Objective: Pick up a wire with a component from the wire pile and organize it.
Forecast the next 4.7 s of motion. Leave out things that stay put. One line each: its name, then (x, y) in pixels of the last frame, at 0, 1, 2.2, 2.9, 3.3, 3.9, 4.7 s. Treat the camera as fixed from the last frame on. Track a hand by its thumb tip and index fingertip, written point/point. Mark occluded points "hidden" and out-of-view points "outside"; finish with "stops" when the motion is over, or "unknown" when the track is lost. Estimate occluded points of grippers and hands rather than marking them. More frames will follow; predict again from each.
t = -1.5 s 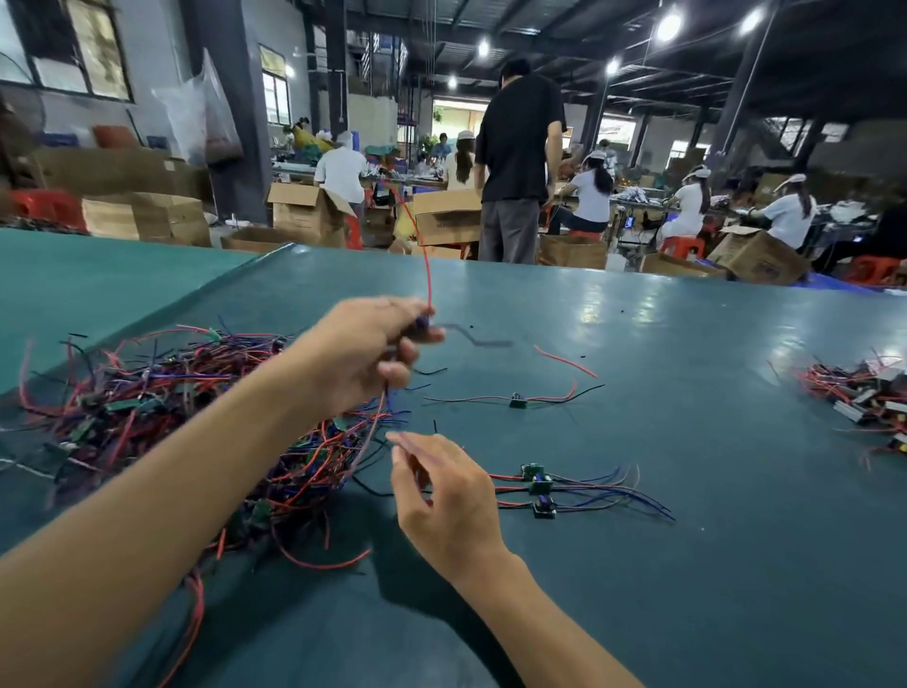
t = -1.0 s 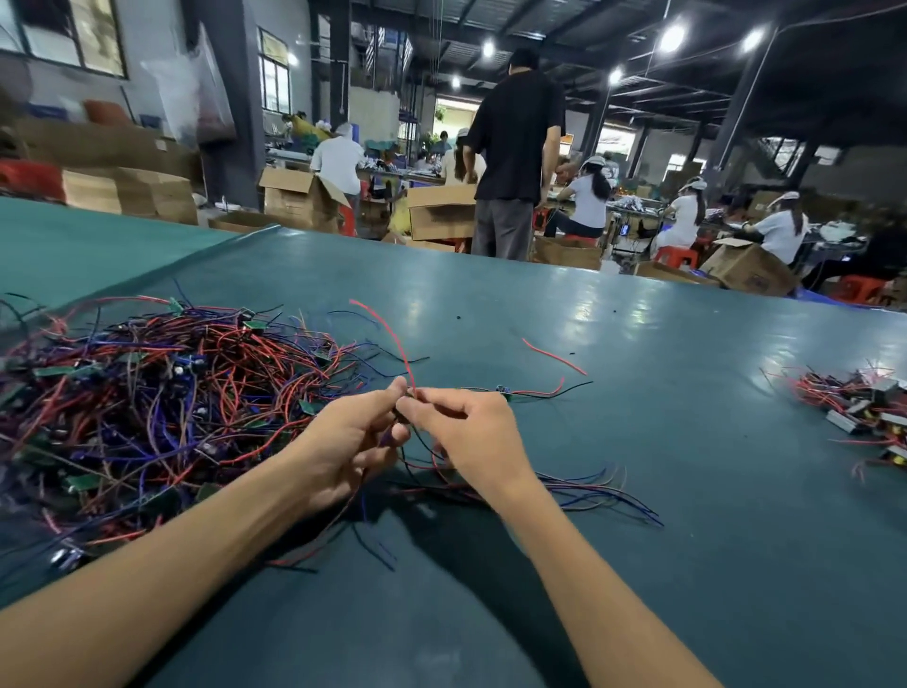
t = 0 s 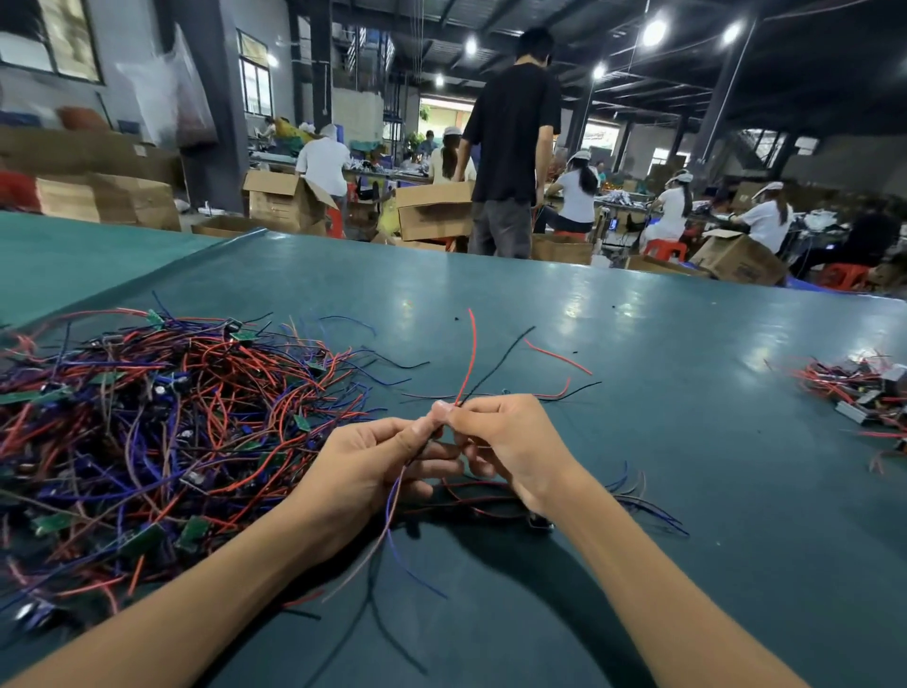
small circuit board with red, black and blue wires: (437, 426) (432, 460) (427, 407) (406, 368) (455, 402) (451, 407) (449, 414)
left hand: (433, 418)/(449, 437) (443, 442)/(449, 464) (418, 396)/(423, 398) (399, 356)/(405, 363) (446, 411)/(465, 383) (443, 416)/(467, 395) (443, 432)/(465, 408)
right hand: (432, 407)/(435, 429) (523, 379)/(527, 394) (417, 426)/(406, 448) (461, 412)/(509, 481) (473, 393)/(464, 422) (480, 392)/(455, 408) (474, 392)/(459, 404)

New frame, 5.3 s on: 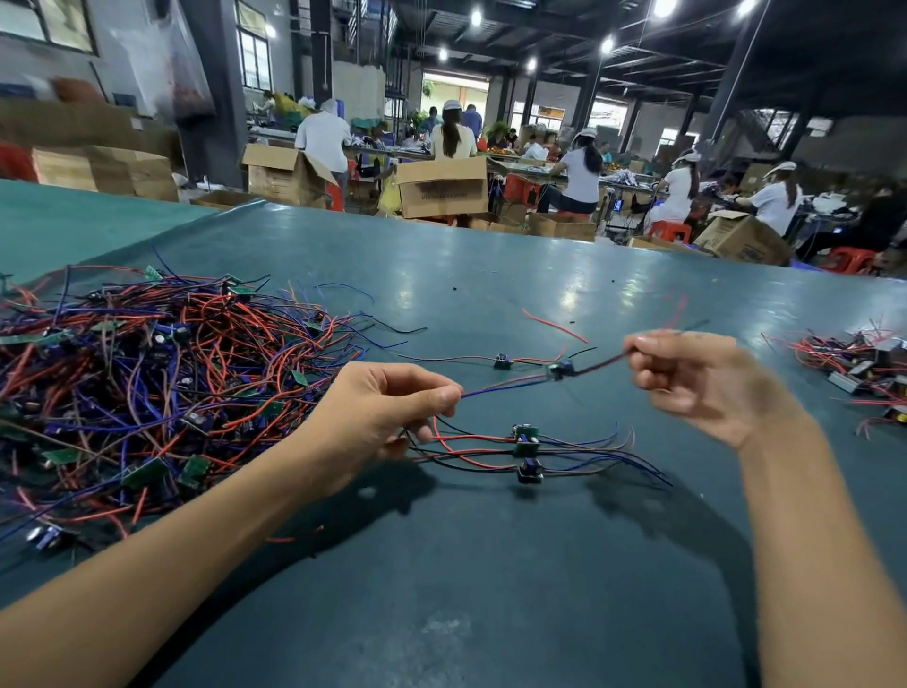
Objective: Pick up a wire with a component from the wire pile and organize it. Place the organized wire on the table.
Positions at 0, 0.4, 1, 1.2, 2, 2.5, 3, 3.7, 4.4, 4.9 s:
small circuit board with red, black and blue wires: (561, 370) (540, 409) (525, 434) (525, 434) hidden hidden hidden hidden hidden hidden
small circuit board with red, black and blue wires: hidden hidden hidden hidden (291, 297) (322, 318) (427, 368) (474, 350) (438, 367) (427, 370)
left hand: (456, 394)/(456, 398) (428, 399)/(422, 414) (364, 338)/(372, 337) (305, 358)/(282, 349) (322, 254)/(296, 279) (369, 183)/(364, 186) (477, 257)/(472, 241) (449, 336)/(472, 364) (432, 343)/(460, 371) (422, 350)/(447, 358)
right hand: (638, 349)/(619, 350) (630, 400)/(630, 400) (657, 366)/(677, 403) (559, 339)/(558, 345) (471, 383)/(469, 386) (434, 398)/(432, 396) (406, 367)/(396, 364) (473, 339)/(443, 364) (424, 382)/(416, 377) (423, 368)/(420, 376)

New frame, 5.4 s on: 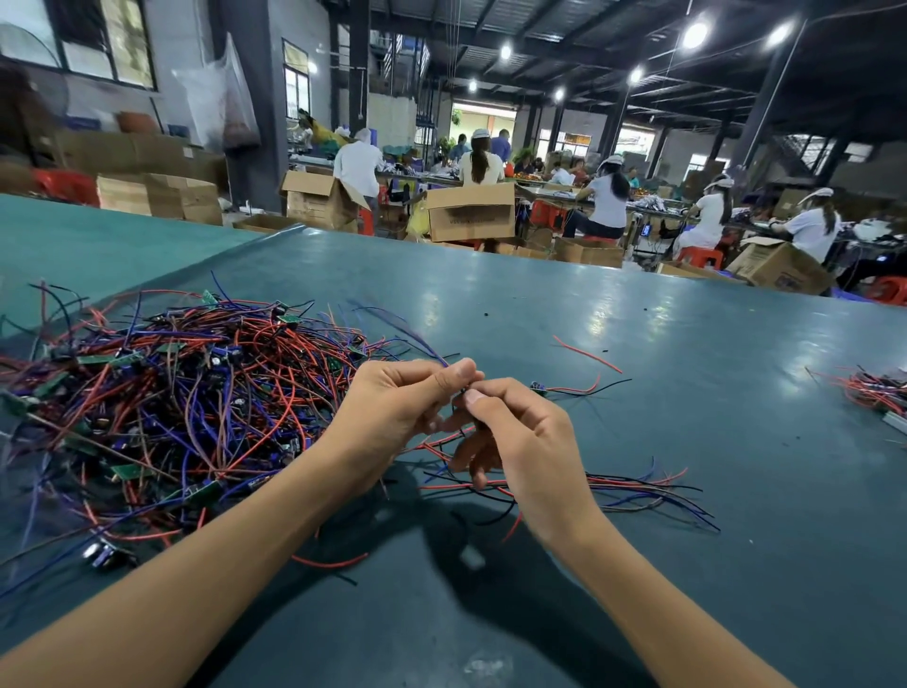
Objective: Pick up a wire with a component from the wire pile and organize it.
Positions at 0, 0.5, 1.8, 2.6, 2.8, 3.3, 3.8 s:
small circuit board with red, black and blue wires: (463, 396) (479, 434) (485, 446) (457, 355) (457, 364) (397, 359) (451, 374)
left hand: (468, 366)/(477, 386) (474, 376)/(485, 404) (358, 286)/(405, 319) (474, 359)/(497, 367) (471, 367)/(493, 388) (415, 353)/(429, 370) (460, 369)/(495, 386)
right hand: (469, 394)/(453, 402) (459, 404)/(437, 423) (468, 414)/(443, 434) (466, 388)/(433, 412) (466, 390)/(444, 425) (409, 455)/(410, 502) (520, 350)/(501, 406)

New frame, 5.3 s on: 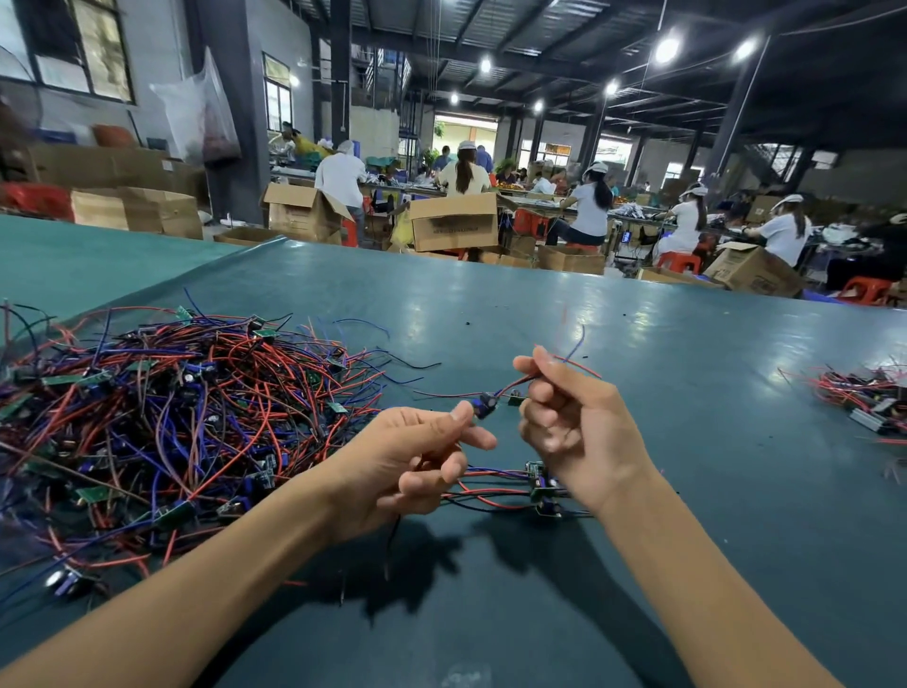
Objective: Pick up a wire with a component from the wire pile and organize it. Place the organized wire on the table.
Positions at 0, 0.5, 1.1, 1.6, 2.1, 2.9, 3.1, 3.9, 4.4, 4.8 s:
small circuit board with red, black and blue wires: (483, 404) (542, 440) (547, 463) hidden hidden hidden hidden hidden hidden hidden
small circuit board with red, black and blue wires: hidden hidden hidden hidden (340, 397) (368, 235) (448, 347) (470, 436) (466, 428) (456, 429)
left hand: (468, 409)/(494, 444) (470, 438)/(460, 458) (445, 459)/(451, 456) (323, 430)/(334, 419) (316, 407)/(337, 412) (361, 240)/(396, 254) (441, 345)/(480, 357) (473, 441)/(481, 466) (461, 423)/(467, 458) (459, 418)/(473, 446)
right hand: (535, 355)/(514, 366) (622, 401)/(626, 408) (656, 454)/(670, 462) (483, 409)/(473, 394) (378, 542)/(350, 538) (381, 500)/(360, 485) (495, 384)/(491, 372) (455, 420)/(476, 421) (467, 408)/(460, 434) (485, 388)/(484, 416)

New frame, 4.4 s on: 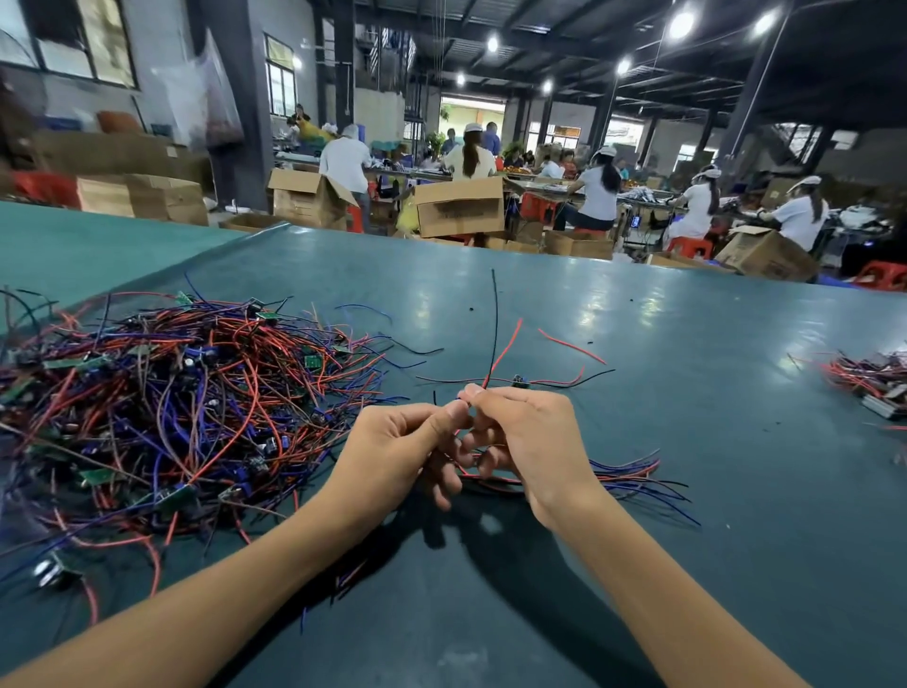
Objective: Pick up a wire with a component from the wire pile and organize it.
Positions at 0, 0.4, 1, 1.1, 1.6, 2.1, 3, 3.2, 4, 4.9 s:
small circuit board with red, black and blue wires: (465, 413) (455, 413) (427, 386) (426, 385) (451, 396) (457, 416) (468, 431) (474, 446) (479, 458) (440, 399)
left hand: (459, 407)/(466, 443) (456, 403)/(471, 431) (423, 378)/(459, 397) (420, 377)/(457, 393) (445, 395)/(474, 417) (460, 405)/(479, 429) (474, 416)/(488, 447) (482, 430)/(492, 466) (490, 450)/(495, 485) (441, 388)/(457, 402)
right hand: (466, 393)/(459, 419) (484, 372)/(483, 401) (523, 347)/(522, 365) (527, 343)/(525, 359) (472, 388)/(459, 364) (472, 375)/(468, 396) (508, 360)/(502, 378) (550, 349)/(544, 365) (579, 330)/(557, 345) (437, 406)/(426, 433)

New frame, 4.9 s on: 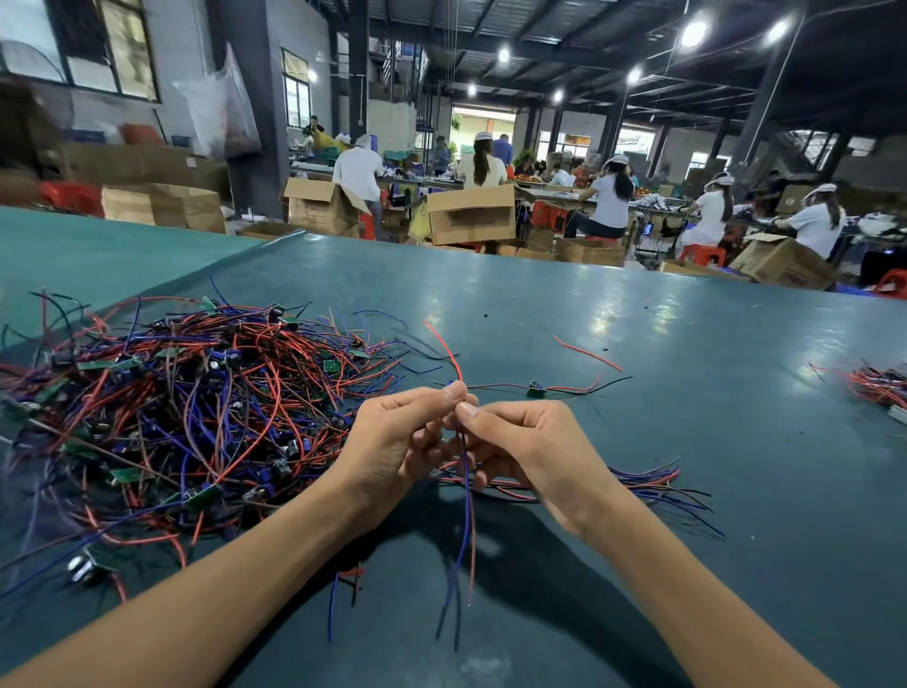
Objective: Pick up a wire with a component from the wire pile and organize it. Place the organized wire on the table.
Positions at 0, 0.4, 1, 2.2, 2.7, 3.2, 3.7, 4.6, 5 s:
small circuit board with red, black and blue wires: (462, 403) (442, 389) (406, 360) (441, 400) (476, 402) (499, 378) (567, 450) (560, 459) (560, 459)
left hand: (463, 392)/(478, 407) (446, 373)/(456, 398) (408, 342)/(427, 365) (442, 397)/(481, 408) (475, 402)/(505, 408) (473, 411)/(488, 411) (484, 433)/(467, 455) (381, 351)/(374, 350) (350, 379)/(324, 374)
right hand: (459, 410)/(447, 437) (444, 437)/(438, 460) (435, 487)/(433, 511) (505, 373)/(504, 421) (508, 380)/(484, 397) (526, 359)/(508, 374) (633, 408)/(647, 410) (675, 416)/(716, 438) (717, 378)/(733, 398)

